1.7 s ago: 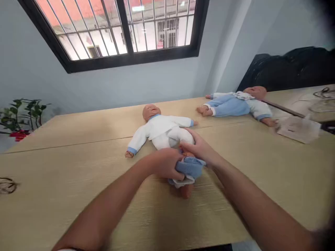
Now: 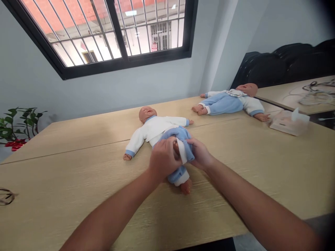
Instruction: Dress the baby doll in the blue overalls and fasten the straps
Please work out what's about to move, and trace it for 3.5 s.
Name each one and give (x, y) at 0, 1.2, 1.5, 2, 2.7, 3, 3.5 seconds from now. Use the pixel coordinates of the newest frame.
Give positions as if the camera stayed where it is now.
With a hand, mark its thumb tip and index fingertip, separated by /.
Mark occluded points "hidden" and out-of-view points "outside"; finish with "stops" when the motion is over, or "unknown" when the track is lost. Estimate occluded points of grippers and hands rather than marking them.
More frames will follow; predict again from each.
baby doll in white top: (162, 136) (173, 140) (173, 141) (174, 143) (177, 146) stops
blue fleece overalls: (177, 150) (178, 152) (179, 152) (180, 153) (184, 156) (188, 157) (191, 163)
left hand: (179, 153)/(177, 141) (166, 190)/(171, 180) (177, 190)/(178, 182) (200, 206)/(208, 187) (191, 210)/(205, 186) (197, 218)/(204, 199) (176, 161)/(170, 152)

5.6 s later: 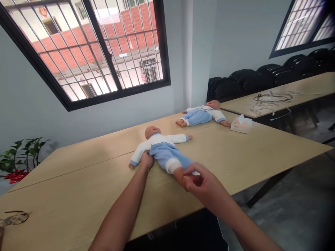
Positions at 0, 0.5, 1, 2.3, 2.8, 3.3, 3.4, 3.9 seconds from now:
baby doll in white top: (159, 147) (158, 150) (151, 154) (144, 157) (144, 161) stops
blue fleece overalls: (167, 155) (165, 161) (153, 167) (143, 166) (142, 171) (142, 171) (142, 171) (145, 172)
right hand: (186, 177)/(187, 177) (155, 210)/(157, 206) (166, 163)/(163, 157) (165, 153)/(166, 152) (161, 170)/(156, 168) (150, 176)/(141, 188) (149, 181)/(143, 187) (151, 189)/(147, 185)

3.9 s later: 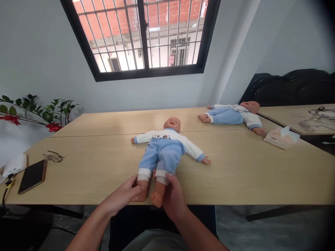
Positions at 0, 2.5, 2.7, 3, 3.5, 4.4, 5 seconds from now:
baby doll in white top: (165, 145) (173, 143) (174, 143) (172, 146) stops
blue fleece overalls: (162, 155) (173, 153) (175, 153) (174, 153) (176, 158) (176, 160) (177, 161)
left hand: (147, 187)/(149, 179) (177, 177)/(184, 190) (177, 186)/(172, 190) (164, 181)/(159, 193) (164, 142)/(160, 142) (160, 148)/(158, 150) (162, 148)/(162, 148)
right hand: (166, 172)/(162, 168) (183, 157)/(183, 150) (185, 160)/(190, 150) (181, 144)/(183, 133) (167, 142)/(162, 140) (166, 143)/(164, 144) (167, 143)/(169, 143)

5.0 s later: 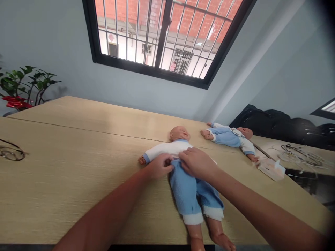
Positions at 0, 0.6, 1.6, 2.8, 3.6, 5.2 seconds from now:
baby doll in white top: (186, 167) (186, 167) (186, 167) (182, 161) (184, 159) (182, 160)
blue fleece overalls: (192, 185) (192, 185) (188, 182) (186, 179) (183, 175) (183, 182)
left hand: (173, 166)/(173, 165) (173, 163)/(174, 162) (166, 159)/(164, 157) (161, 159)/(160, 156) (165, 155)/(161, 159) (165, 152)/(158, 153)
right hand: (182, 161)/(184, 162) (180, 160)/(177, 160) (183, 155)/(174, 157) (160, 151)/(147, 143) (179, 145)/(171, 143) (161, 143)/(164, 150)

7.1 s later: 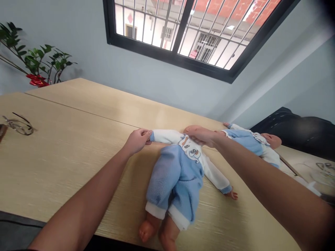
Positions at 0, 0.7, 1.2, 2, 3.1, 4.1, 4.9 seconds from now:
baby doll in white top: (184, 159) (183, 162) (177, 159) (189, 162) (185, 160) (195, 160) (194, 163)
blue fleece overalls: (177, 178) (176, 179) (173, 177) (185, 185) (189, 181) (191, 179) (198, 184)
left hand: (153, 131)/(153, 134) (152, 137)/(148, 142) (153, 142)/(146, 146) (198, 162)/(200, 161) (193, 147)/(196, 148) (194, 146)/(196, 149) (203, 157)/(201, 153)
right hand: (184, 135)/(187, 136) (171, 142)/(176, 143) (200, 166)/(199, 168) (208, 168)/(205, 163) (230, 177)/(229, 169) (207, 155)/(202, 154) (214, 148)/(208, 150)

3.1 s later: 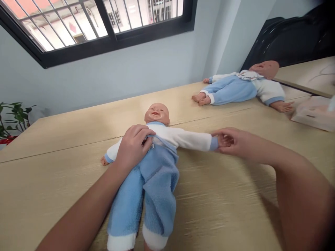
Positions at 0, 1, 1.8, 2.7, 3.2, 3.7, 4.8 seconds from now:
baby doll in white top: (152, 153) (147, 154) (149, 157) (153, 158) (148, 155) (145, 153) (147, 161)
blue fleece overalls: (147, 185) (143, 185) (149, 189) (153, 191) (138, 187) (137, 185) (141, 188)
left hand: (150, 136)/(154, 134) (147, 134)/(152, 137) (164, 143)/(160, 139) (171, 170)/(172, 172) (112, 123)/(110, 125) (103, 119)/(104, 120) (177, 196)/(176, 188)
right hand: (213, 146)/(211, 136) (161, 140)/(158, 140) (165, 127)/(164, 131) (177, 124)/(179, 132) (176, 125)/(175, 133) (173, 129)/(174, 137) (187, 132)/(172, 151)

